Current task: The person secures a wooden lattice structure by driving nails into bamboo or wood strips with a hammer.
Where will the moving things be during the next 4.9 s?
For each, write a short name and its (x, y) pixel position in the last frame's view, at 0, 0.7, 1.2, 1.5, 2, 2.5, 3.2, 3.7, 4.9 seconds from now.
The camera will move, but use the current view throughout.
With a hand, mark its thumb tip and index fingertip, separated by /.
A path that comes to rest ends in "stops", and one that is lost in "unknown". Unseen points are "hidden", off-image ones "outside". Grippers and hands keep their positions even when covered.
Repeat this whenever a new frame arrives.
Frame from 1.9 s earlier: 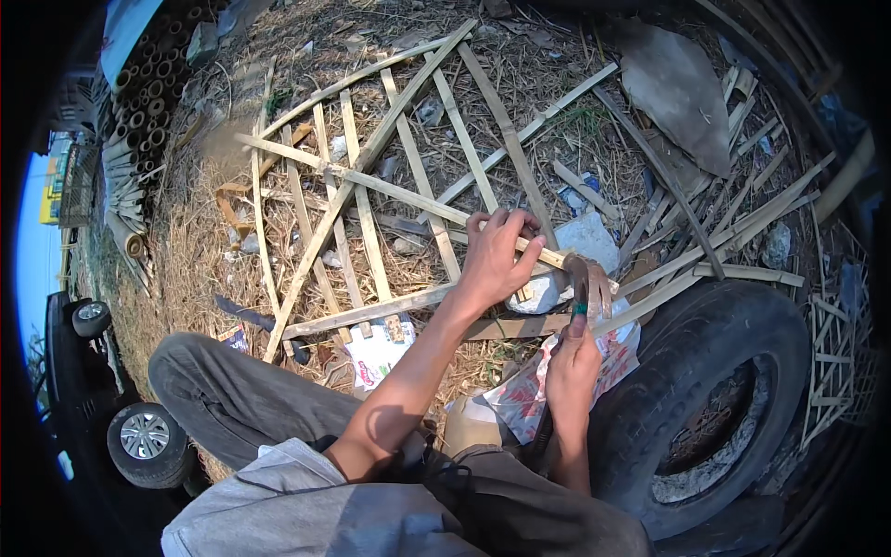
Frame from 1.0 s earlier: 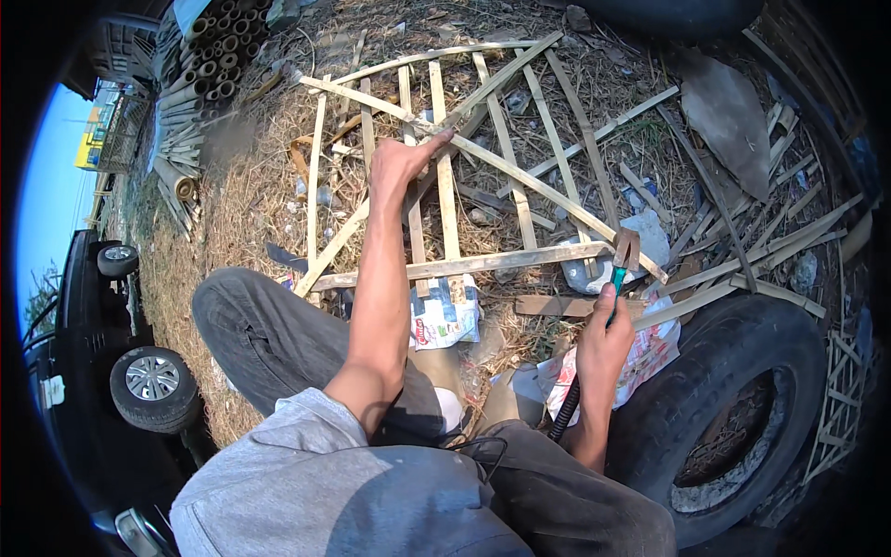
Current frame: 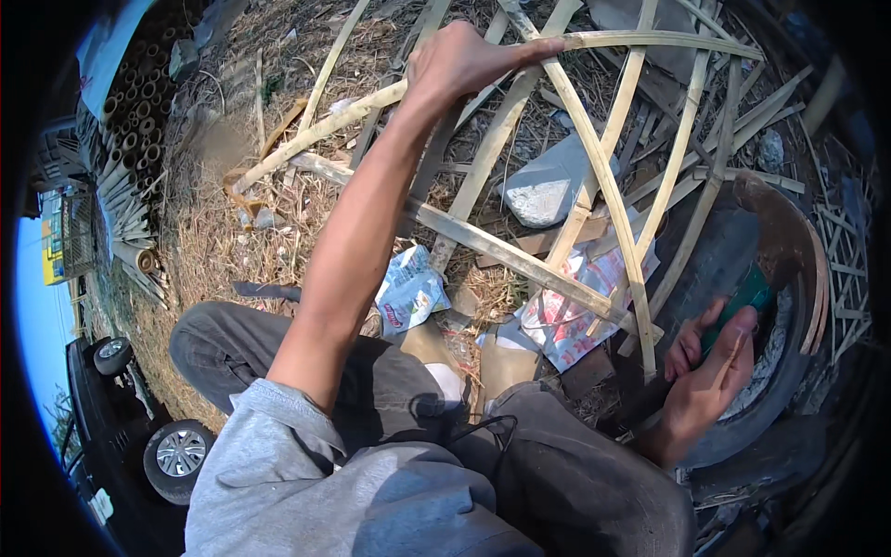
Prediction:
bamboo lattice panel: (536, 58) (483, 113) (433, 116) (420, 101) (442, 89) (500, 116) (504, 115) (500, 126) (485, 125)
claw hammer with teal and black handle: (727, 323) (683, 225) (646, 198) (623, 157) (711, 125) (676, 139) (571, 128) (553, 150) (551, 156)
pale grey stone block: (557, 184) (557, 184) (565, 182) (524, 144) (475, 165) stops
left hand: (554, 63)/(483, 82) (498, 111)/(446, 132) (445, 120)/(415, 139) (431, 99)/(400, 129) (463, 88)/(433, 126) (510, 128)/(469, 147) (518, 107)/(510, 126) (512, 111)/(478, 127) (483, 124)/(448, 125)
right hand: (749, 306)/(706, 314) (658, 174)/(656, 224) (627, 171)/(618, 185) (593, 109)/(590, 126) (687, 94)/(680, 108) (643, 89)/(628, 105) (515, 119)/(541, 128) (507, 137)/(534, 139) (494, 138)/(531, 157)

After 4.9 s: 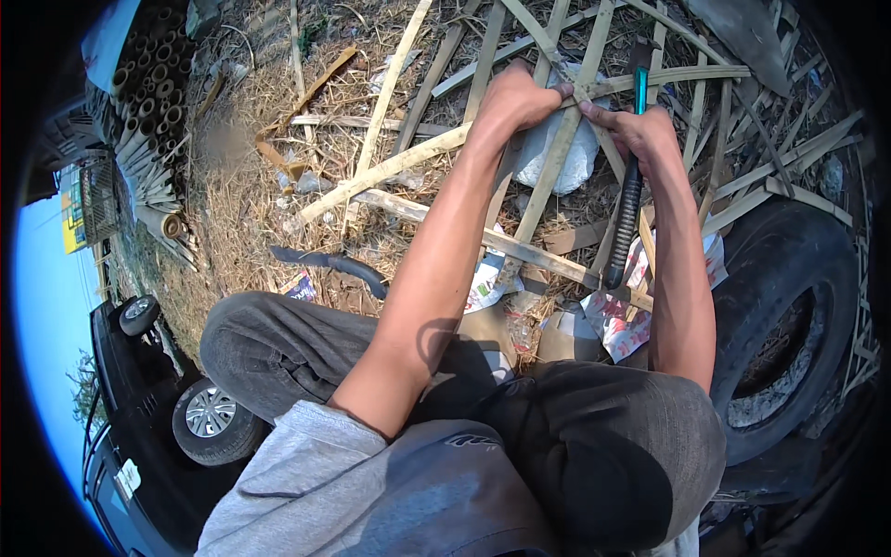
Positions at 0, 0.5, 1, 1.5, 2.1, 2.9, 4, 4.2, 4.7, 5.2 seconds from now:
claw hammer with teal and black handle: (636, 142) (621, 142) (701, 125) (579, 124) (581, 127) (608, 138) stops
left hand: (571, 97)/(526, 90) (587, 90)/(521, 66) (573, 91)/(546, 46) (581, 85)/(552, 73) (601, 93)/(576, 51) (670, 260)/(673, 260) (674, 264)/(674, 256) (680, 259)/(679, 251) (688, 265)/(690, 255) (694, 254)/(693, 251)
right hand: (583, 115)/(618, 141) (619, 83)/(615, 117) (704, 88)/(679, 111) (588, 119)/(597, 110) (667, 210)/(671, 205) (666, 268)/(670, 269) (678, 280)/(678, 273) (678, 282)/(676, 275) (682, 287)/(686, 281) (702, 263)/(703, 256)

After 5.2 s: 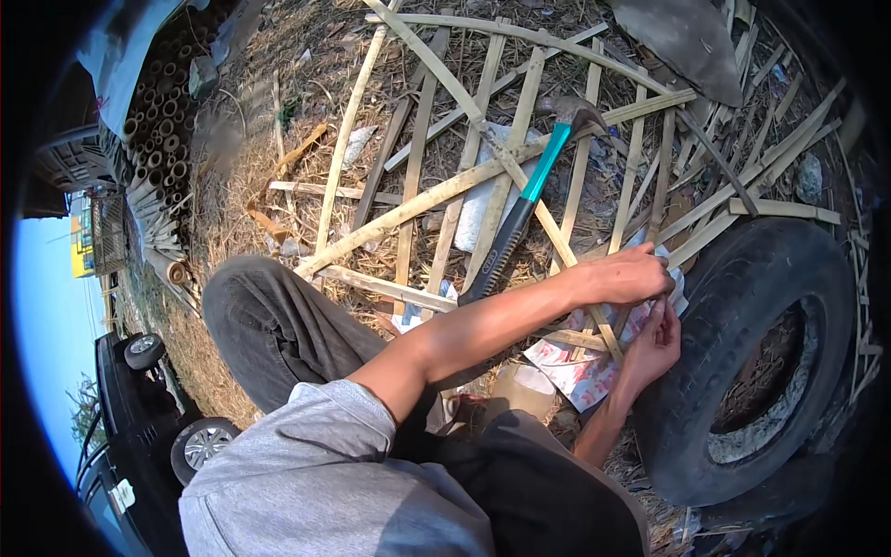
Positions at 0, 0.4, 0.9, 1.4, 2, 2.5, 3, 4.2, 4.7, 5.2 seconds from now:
claw hammer with teal and black handle: (529, 196) (529, 196) (529, 196) (529, 196) (529, 196) (508, 180) (502, 184) (392, 152) (288, 171) (335, 189)
small metal nail: hidden (663, 285) (639, 257) (614, 215) hidden hidden hidden hidden hidden hidden
left hand: (653, 296)/(652, 293) (672, 276)/(670, 274) (639, 253)/(634, 252) (492, 151)/(467, 142) (489, 160)/(463, 180) (489, 178)/(456, 176) (495, 227)/(473, 233) (387, 204)/(372, 204) (322, 191)/(326, 219) (360, 218)/(360, 237)
right hand: (661, 304)/(665, 297) (677, 285)/(675, 279) (654, 253)/(648, 249) (625, 210)/(620, 206) (563, 177)/(562, 175) (543, 165)/(541, 178) (585, 184)/(571, 181) (535, 210)/(566, 236) (556, 203)/(587, 232) (531, 195)/(569, 228)

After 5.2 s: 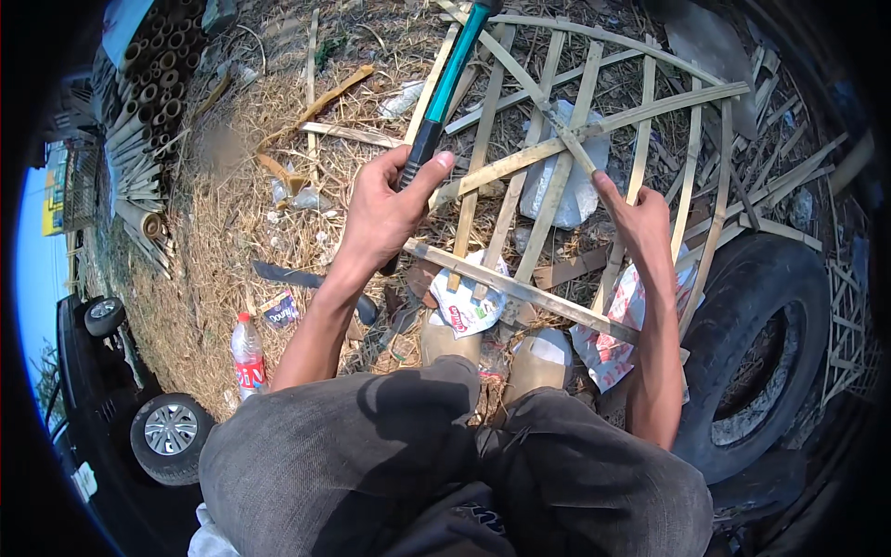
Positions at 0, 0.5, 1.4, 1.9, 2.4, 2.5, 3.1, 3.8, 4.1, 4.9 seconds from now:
bamboo lattice panel: (568, 139) (557, 117) (510, 106) (534, 109) (548, 115) (548, 113) (536, 109) (536, 109) (537, 113) (538, 116)
claw hammer with teal and black handle: (434, 118) (334, 105) (382, 131) (392, 131) (391, 140) (406, 143) (539, 199) (602, 183) (625, 175) (585, 140)
left hand: (447, 159)/(437, 181) (359, 138)/(355, 163) (394, 174)/(386, 191) (405, 172)/(402, 193) (407, 178)/(398, 198) (419, 183)/(411, 203) (519, 206)/(535, 252) (545, 137)/(520, 141) (531, 126)/(511, 122) (538, 119)/(503, 112)
right hand: (600, 175)/(620, 213) (588, 155)/(606, 196) (532, 137)/(568, 155) (601, 113)/(607, 157) (599, 118)/(617, 158) (599, 118)/(617, 158) (615, 165)/(614, 163) (595, 124)/(590, 146) (599, 121)/(613, 131) (540, 99)/(563, 102)

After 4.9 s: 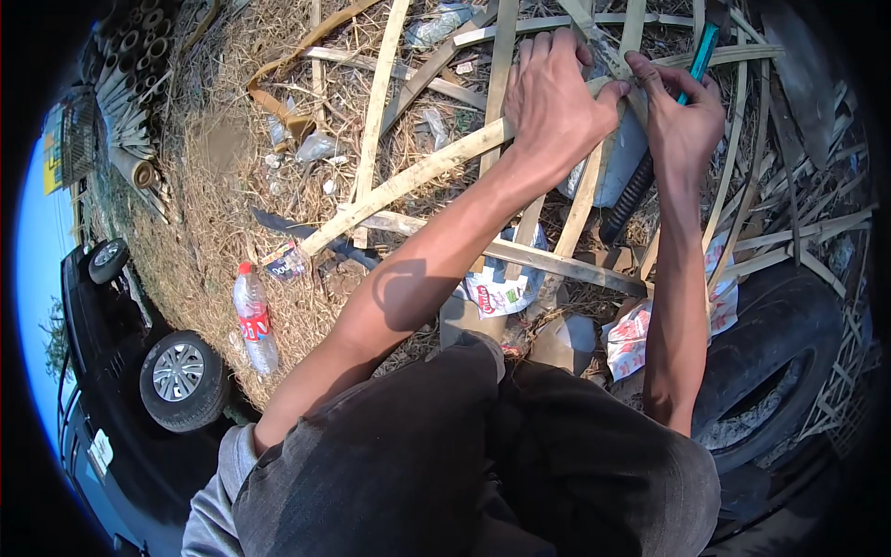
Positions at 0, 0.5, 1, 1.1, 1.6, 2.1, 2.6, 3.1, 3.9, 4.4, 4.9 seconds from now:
bamboo lattice panel: (621, 81) (624, 76) (619, 80) (626, 79) (614, 68) (555, 53) (593, 72) (596, 75) (605, 82) (600, 85) (607, 74)
claw hammer with teal and black handle: (671, 125) (676, 113) (725, 184) (728, 185) (680, 168) (635, 145) (682, 164) (686, 170) (687, 134) (658, 116) (663, 107)
left hand: (623, 87)/(577, 64) (621, 91)/(576, 71) (611, 126)/(551, 86) (616, 142)/(558, 89) (605, 133)/(552, 81) (552, 100)/(520, 71) (598, 130)/(531, 64) (611, 94)/(546, 42) (606, 86)/(558, 47) (599, 82)/(562, 47) (596, 84)/(595, 59)
right hand: (629, 62)/(653, 71) (630, 65)/(651, 67) (702, 104)/(707, 128) (706, 111)/(709, 135) (665, 106)/(661, 128) (603, 74)/(611, 101) (649, 94)/(660, 126) (652, 111)/(662, 139) (639, 63)/(653, 83) (610, 58)/(631, 76) (611, 63)/(630, 74)

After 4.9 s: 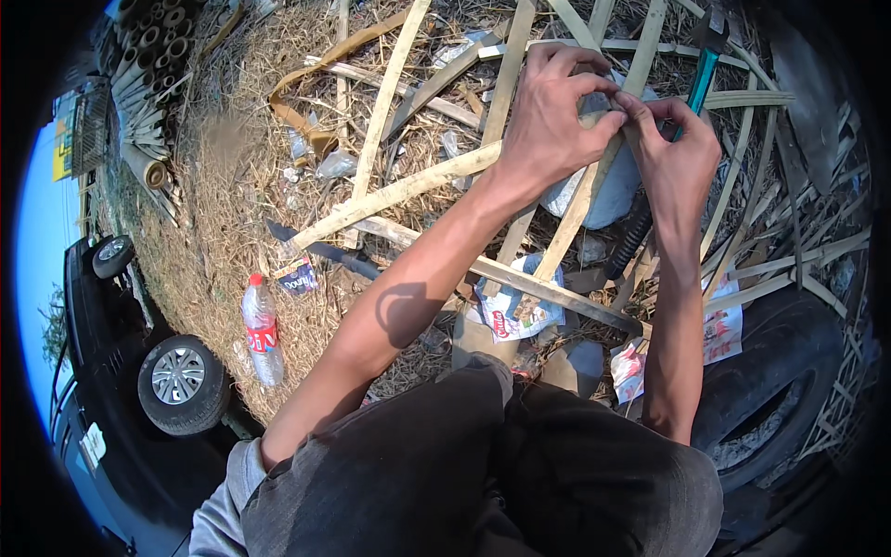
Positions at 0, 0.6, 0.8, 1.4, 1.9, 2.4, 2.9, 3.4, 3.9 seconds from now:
claw hammer with teal and black handle: (675, 142) (674, 158) (675, 158) (674, 162) (688, 229) (686, 231) (680, 221) (677, 155) (677, 150)
right hand: (628, 99)/(645, 109) (633, 103)/(636, 108) (632, 104)/(633, 107) (634, 107)/(641, 113) (709, 189)/(671, 226) (696, 194)/(675, 250) (680, 178)/(666, 225) (637, 107)/(646, 113) (639, 108)/(641, 114)

